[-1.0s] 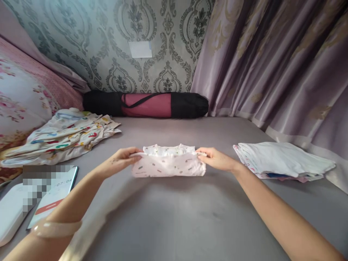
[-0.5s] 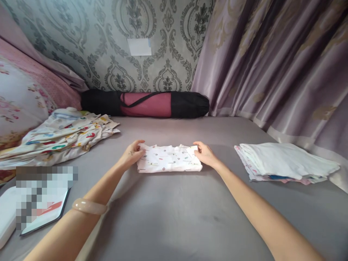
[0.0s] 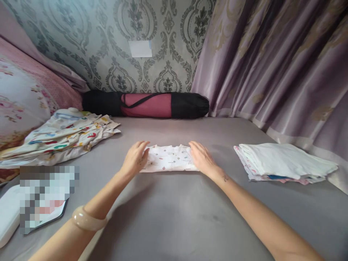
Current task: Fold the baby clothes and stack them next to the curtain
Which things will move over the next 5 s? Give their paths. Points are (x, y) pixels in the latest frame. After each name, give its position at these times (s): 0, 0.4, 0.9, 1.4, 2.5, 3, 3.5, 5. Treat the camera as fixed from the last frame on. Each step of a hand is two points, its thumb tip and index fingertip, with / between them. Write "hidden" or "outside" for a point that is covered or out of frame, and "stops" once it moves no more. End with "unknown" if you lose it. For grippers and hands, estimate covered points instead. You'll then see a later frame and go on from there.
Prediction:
left hand: (149, 151)/(152, 144) (168, 159)/(168, 150) (168, 160)/(168, 151) (170, 162)/(169, 151) (149, 154)/(150, 147) (146, 153)/(148, 147) (144, 151)/(148, 146) (157, 157)/(155, 148)
right hand: (191, 152)/(187, 145) (171, 163)/(168, 150) (171, 162)/(169, 151) (175, 161)/(173, 150) (183, 156)/(181, 146) (160, 157)/(161, 147) (150, 160)/(150, 149) (184, 156)/(183, 147)

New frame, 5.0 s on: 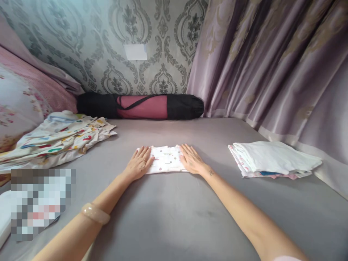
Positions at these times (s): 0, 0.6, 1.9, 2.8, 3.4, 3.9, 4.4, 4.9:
white baby garment with tiny prints: (166, 159) (165, 160) (168, 180) (168, 179) (167, 180) (164, 180) (166, 179) (166, 177)
left hand: (153, 159)/(151, 149) (148, 152)/(148, 149) (137, 199)/(146, 200) (164, 183)/(164, 164) (149, 176)/(150, 163) (137, 165)/(142, 160) (127, 161)/(137, 157) (126, 161)/(135, 158)
right hand: (180, 156)/(179, 147) (185, 152)/(183, 147) (209, 190)/(195, 193) (175, 179)/(173, 164) (187, 174)/(186, 160) (161, 188)/(153, 174) (147, 198)/(136, 187) (131, 199)/(127, 181)

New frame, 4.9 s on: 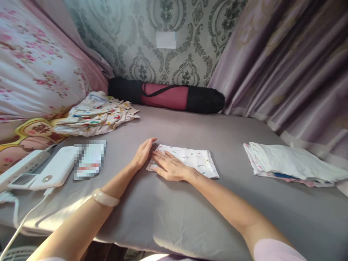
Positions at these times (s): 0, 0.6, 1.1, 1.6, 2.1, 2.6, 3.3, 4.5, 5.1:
white baby garment with tiny prints: (183, 159) (191, 163) (222, 159) (280, 155) (298, 160) (287, 160) (293, 162) hidden hidden
baby shirt with colorful letters: (102, 116) (102, 116) (102, 116) (102, 116) (102, 116) (102, 116) (102, 116) (112, 112) (110, 112)
left hand: (152, 139)/(157, 140) (164, 155)/(155, 153) (183, 142)/(176, 143) (267, 141)/(261, 138) (284, 153)/(274, 146) (273, 168)/(269, 163) (184, 142)/(182, 136) (111, 117)/(113, 117) unknown
right hand: (155, 170)/(150, 156) (210, 159)/(212, 167) (218, 166)/(218, 167) (326, 167)/(318, 160) outside/(344, 156) (302, 148)/(307, 149) (276, 144)/(280, 142) (216, 158)/(216, 149) (215, 160)/(215, 151)

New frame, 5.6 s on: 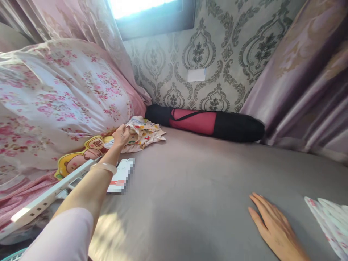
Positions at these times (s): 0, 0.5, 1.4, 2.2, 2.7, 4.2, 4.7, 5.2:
baby shirt with colorful letters: (140, 133) (175, 144) (226, 178) (230, 183) (227, 183) (223, 180) stops
left hand: (129, 127)/(130, 130) (185, 131)/(184, 131) (206, 157)/(205, 153) (220, 160)/(214, 158) (225, 163)/(221, 159) (226, 170)/(222, 167) (227, 161)/(223, 162) (224, 162)/(225, 162)
right hand: (251, 212)/(251, 198) (229, 173)/(223, 168) (263, 177)/(265, 185) (235, 169)/(233, 172) (230, 159)/(233, 170) (230, 159)/(224, 162) (228, 164)/(228, 160) (233, 163)/(226, 161)

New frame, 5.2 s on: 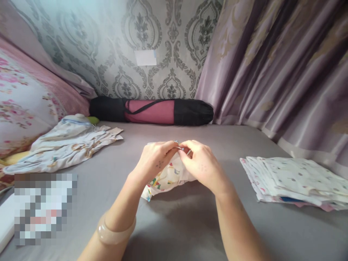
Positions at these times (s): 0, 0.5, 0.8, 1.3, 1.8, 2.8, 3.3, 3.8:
baby shirt with colorful letters: (171, 174) (178, 164) (180, 169) (175, 166) (175, 163) (176, 162) (177, 161) (175, 163)
left hand: (177, 150)/(179, 149) (173, 145)/(175, 145) (182, 153)/(182, 156) (171, 155)/(169, 155) (159, 150)/(160, 150) (158, 160)/(154, 158) (157, 149)/(155, 153) (157, 149)/(158, 147)
right hand: (184, 149)/(179, 148) (191, 154)/(191, 153) (194, 159)/(189, 155) (188, 146)/(187, 147) (191, 142)/(192, 144) (196, 141)/(197, 142) (196, 140)/(197, 143) (197, 148)/(194, 146)

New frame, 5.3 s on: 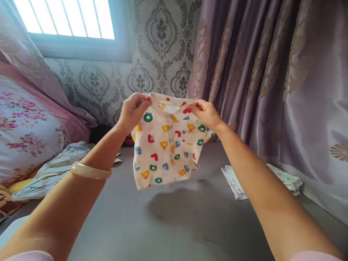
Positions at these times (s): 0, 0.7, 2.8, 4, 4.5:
baby shirt with colorful letters: (170, 141) (176, 137) (163, 165) (165, 201) (166, 202)
right hand: (185, 111)/(188, 114) (185, 110)/(185, 111) (226, 103)/(215, 97) (175, 157)/(175, 159) (173, 156)/(173, 157)

